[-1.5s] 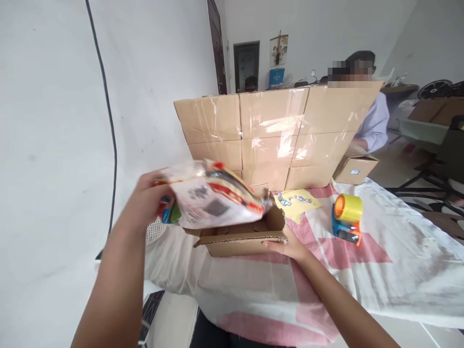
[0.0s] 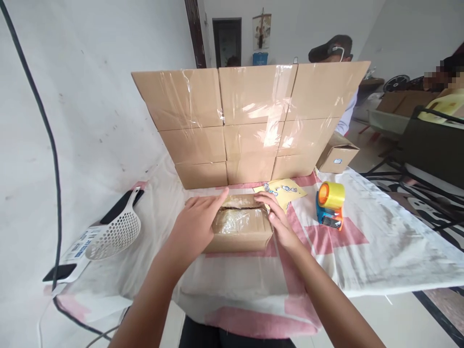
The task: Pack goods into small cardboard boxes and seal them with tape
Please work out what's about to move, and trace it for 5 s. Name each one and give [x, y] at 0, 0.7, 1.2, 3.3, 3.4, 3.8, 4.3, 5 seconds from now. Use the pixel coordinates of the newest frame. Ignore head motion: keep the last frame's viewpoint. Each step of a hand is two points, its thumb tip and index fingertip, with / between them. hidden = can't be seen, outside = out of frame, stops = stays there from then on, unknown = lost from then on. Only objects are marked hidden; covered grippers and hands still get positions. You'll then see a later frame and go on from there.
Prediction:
small cardboard box: [236, 225] [227, 226] [228, 207] [223, 203] stops
tape dispenser with yellow tape roll: [331, 205] [331, 205] hidden [314, 206] [315, 206] [322, 208] stops
left hand: [202, 221]/[226, 191] [236, 236]/[228, 209] [233, 210]/[229, 190] [318, 223]/[315, 224] [318, 228]/[316, 229] [317, 237]/[318, 239] [315, 239]/[318, 243] [313, 232]/[313, 240]
right hand: [269, 212]/[256, 199] [299, 208]/[289, 193] unknown

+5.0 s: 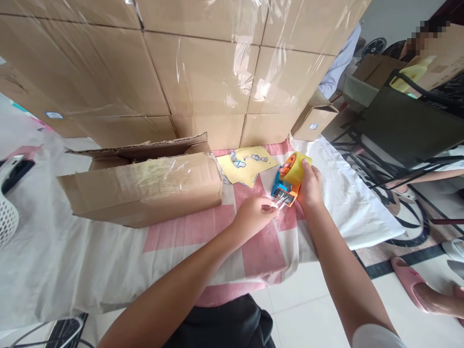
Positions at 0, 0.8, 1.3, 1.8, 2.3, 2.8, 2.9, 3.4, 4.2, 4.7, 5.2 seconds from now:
small cardboard box: [147, 186] [147, 186] [147, 186] [147, 186] [147, 186] [147, 186] [147, 186] [147, 186] [147, 186] [148, 188] [164, 181]
tape dispenser with yellow tape roll: [291, 178] [297, 175] [298, 178] [299, 178] [301, 179] [310, 178] [315, 177] [297, 178] [302, 179] stops
strip of clear tape: hidden hidden hidden hidden hidden [273, 203] [273, 203] [271, 198] [207, 239] [193, 196] [184, 162]
left hand: [280, 209]/[278, 217] [280, 199]/[276, 213] [281, 202]/[278, 215] [285, 200]/[285, 208] [283, 203]/[280, 218] [278, 199]/[273, 212] [278, 198]/[273, 210] [275, 191]/[272, 201] [202, 235]/[213, 238] [117, 165]/[123, 140] [159, 175]/[169, 162]
right hand: [303, 157]/[293, 161] [310, 161]/[301, 163] [317, 162]/[307, 163] unknown

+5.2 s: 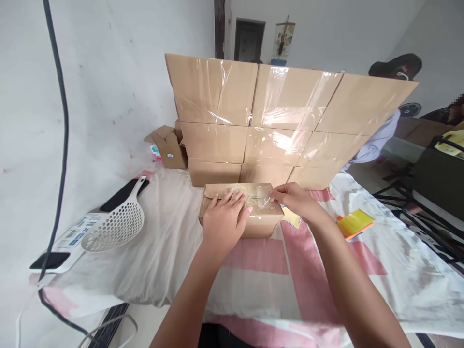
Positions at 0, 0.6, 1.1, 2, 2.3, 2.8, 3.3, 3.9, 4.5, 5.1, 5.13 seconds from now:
left hand: [248, 205]/[248, 197] [247, 206]/[249, 200] [247, 208]/[250, 200] [246, 207]/[250, 199] [246, 207]/[250, 199] [218, 201]/[226, 192] [225, 206]/[230, 196] [224, 207]/[231, 196] [226, 207]/[233, 196] [230, 209]/[236, 199] [230, 209]/[236, 198]
right hand: [270, 195]/[279, 202] [268, 195]/[278, 188] [260, 222]/[262, 201] [306, 201]/[308, 201] [308, 195]/[310, 198] [275, 212]/[272, 216] [278, 217]/[274, 221] [275, 223]/[279, 225] [274, 219]/[274, 214] [275, 217]/[277, 218] [275, 217]/[277, 218]

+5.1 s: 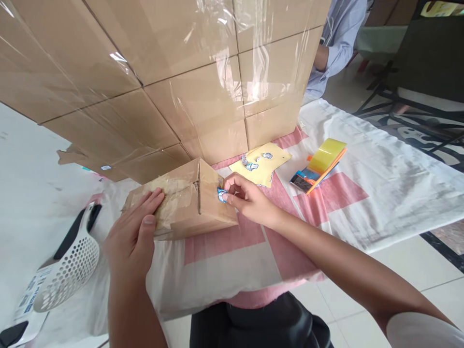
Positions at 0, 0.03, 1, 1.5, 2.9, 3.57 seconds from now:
small blue and white sticker: hidden hidden hidden [250, 164] [248, 169] [235, 194]
left hand: [151, 214]/[164, 195] [151, 214]/[164, 194] [141, 216]/[155, 196] [174, 213]/[186, 195] [172, 212]/[182, 195] [175, 207]/[184, 190]

